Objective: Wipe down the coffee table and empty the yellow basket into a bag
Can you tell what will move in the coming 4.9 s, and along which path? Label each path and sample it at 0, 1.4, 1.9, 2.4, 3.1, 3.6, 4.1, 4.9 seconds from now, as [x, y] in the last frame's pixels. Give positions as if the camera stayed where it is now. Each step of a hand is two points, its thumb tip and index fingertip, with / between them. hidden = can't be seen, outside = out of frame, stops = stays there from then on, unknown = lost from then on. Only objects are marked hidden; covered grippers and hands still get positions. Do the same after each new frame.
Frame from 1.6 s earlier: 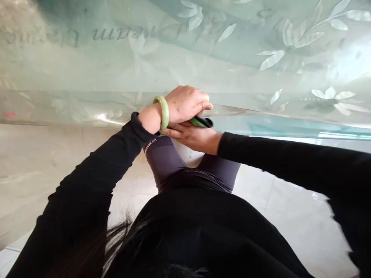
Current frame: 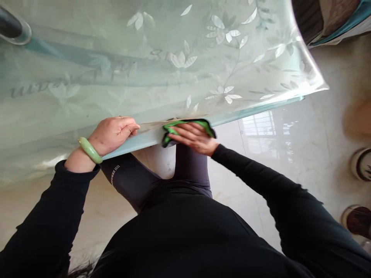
green cleaning cloth with black trim: [188, 128] [242, 118] [242, 119] [242, 118] [232, 118] [147, 147] [148, 147] [70, 157]
clear plastic table cover with leaf pattern: [162, 66] [148, 65] [147, 67] [145, 67] [142, 71] [118, 80] [67, 98] [33, 102]
left hand: [138, 126]/[132, 136] [138, 125]/[134, 136] [141, 125]/[135, 136] [139, 126]/[135, 135] [141, 125]/[136, 135] [146, 127]/[142, 135] [69, 173]/[63, 164] [23, 159]/[49, 165]
right hand: [187, 138]/[170, 134] [224, 124]/[232, 104] [226, 124]/[234, 103] [226, 124]/[235, 100] [213, 130]/[212, 113] [132, 159]/[111, 164] [152, 155]/[125, 159] [56, 178]/[43, 180]

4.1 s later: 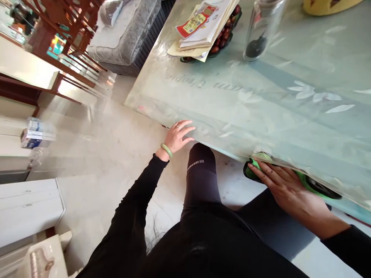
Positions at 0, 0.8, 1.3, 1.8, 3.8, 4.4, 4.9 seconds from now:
green cleaning cloth with black trim: [288, 176] [199, 128] [206, 135] [170, 123] [178, 126] [169, 119] [176, 125]
clear plastic table cover with leaf pattern: [261, 97] [230, 88] [224, 89] [224, 81] hidden [212, 87] [221, 84]
left hand: [195, 138]/[197, 130] [195, 115]/[191, 125] [198, 116]/[190, 126] [198, 120]/[190, 127] [190, 122]/[183, 115] [171, 115]/[161, 110] unknown
right hand: [273, 183]/[251, 165] [182, 133]/[174, 129] [205, 146]/[189, 137] [183, 132]/[178, 127] unknown

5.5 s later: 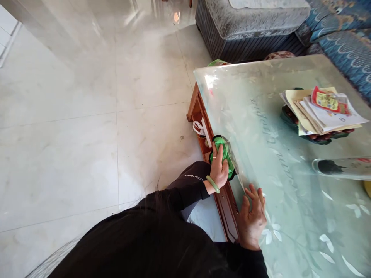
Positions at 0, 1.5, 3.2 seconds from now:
green cleaning cloth with black trim: [223, 157] [210, 122] [230, 187]
clear plastic table cover with leaf pattern: [290, 154] [292, 155] [301, 174]
left hand: [227, 160]/[222, 142] [215, 119]/[207, 108] [238, 186]/[228, 166]

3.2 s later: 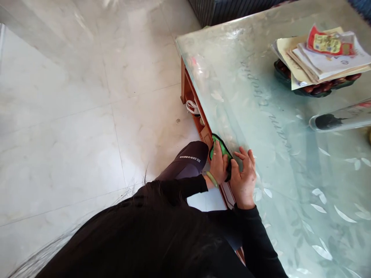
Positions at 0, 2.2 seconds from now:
green cleaning cloth with black trim: [220, 154] [193, 81]
clear plastic table cover with leaf pattern: [287, 127] [269, 101]
left hand: [227, 153]/[217, 135] [193, 71]/[181, 67]

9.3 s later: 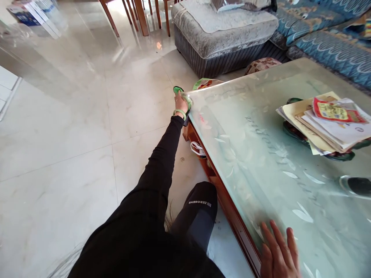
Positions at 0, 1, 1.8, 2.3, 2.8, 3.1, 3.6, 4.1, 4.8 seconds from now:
green cleaning cloth with black trim: [183, 101] [205, 150] [195, 120] [239, 206] [203, 139] [190, 115] [189, 106] [235, 209] [193, 123]
left hand: [187, 91]/[180, 85] [213, 153]/[217, 139] [202, 122]/[197, 111] [248, 228]/[257, 208] [208, 152]/[209, 139] [197, 123]/[195, 113] [194, 109]/[196, 100] [241, 226]/[250, 219] [201, 126]/[200, 117]

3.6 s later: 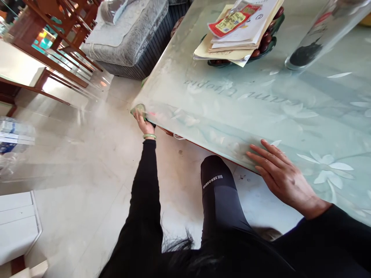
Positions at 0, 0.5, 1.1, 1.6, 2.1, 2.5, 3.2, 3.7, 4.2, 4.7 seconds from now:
green cleaning cloth with black trim: [141, 114] [229, 160] [154, 123] [140, 119] [162, 118] [192, 118] [225, 124] [141, 105] [137, 106] [231, 117]
left hand: [146, 113]/[142, 105] [241, 168]/[245, 157] [160, 121]/[156, 115] [134, 107]/[133, 105] unknown
right hand: [258, 166]/[246, 153] [257, 167]/[248, 150] [259, 170]/[252, 151] [257, 169]/[250, 149] [255, 166]/[251, 146] [258, 166]/[258, 144] [289, 170]/[298, 146] [268, 168]/[275, 142] [265, 169]/[276, 143] [264, 170]/[277, 143]

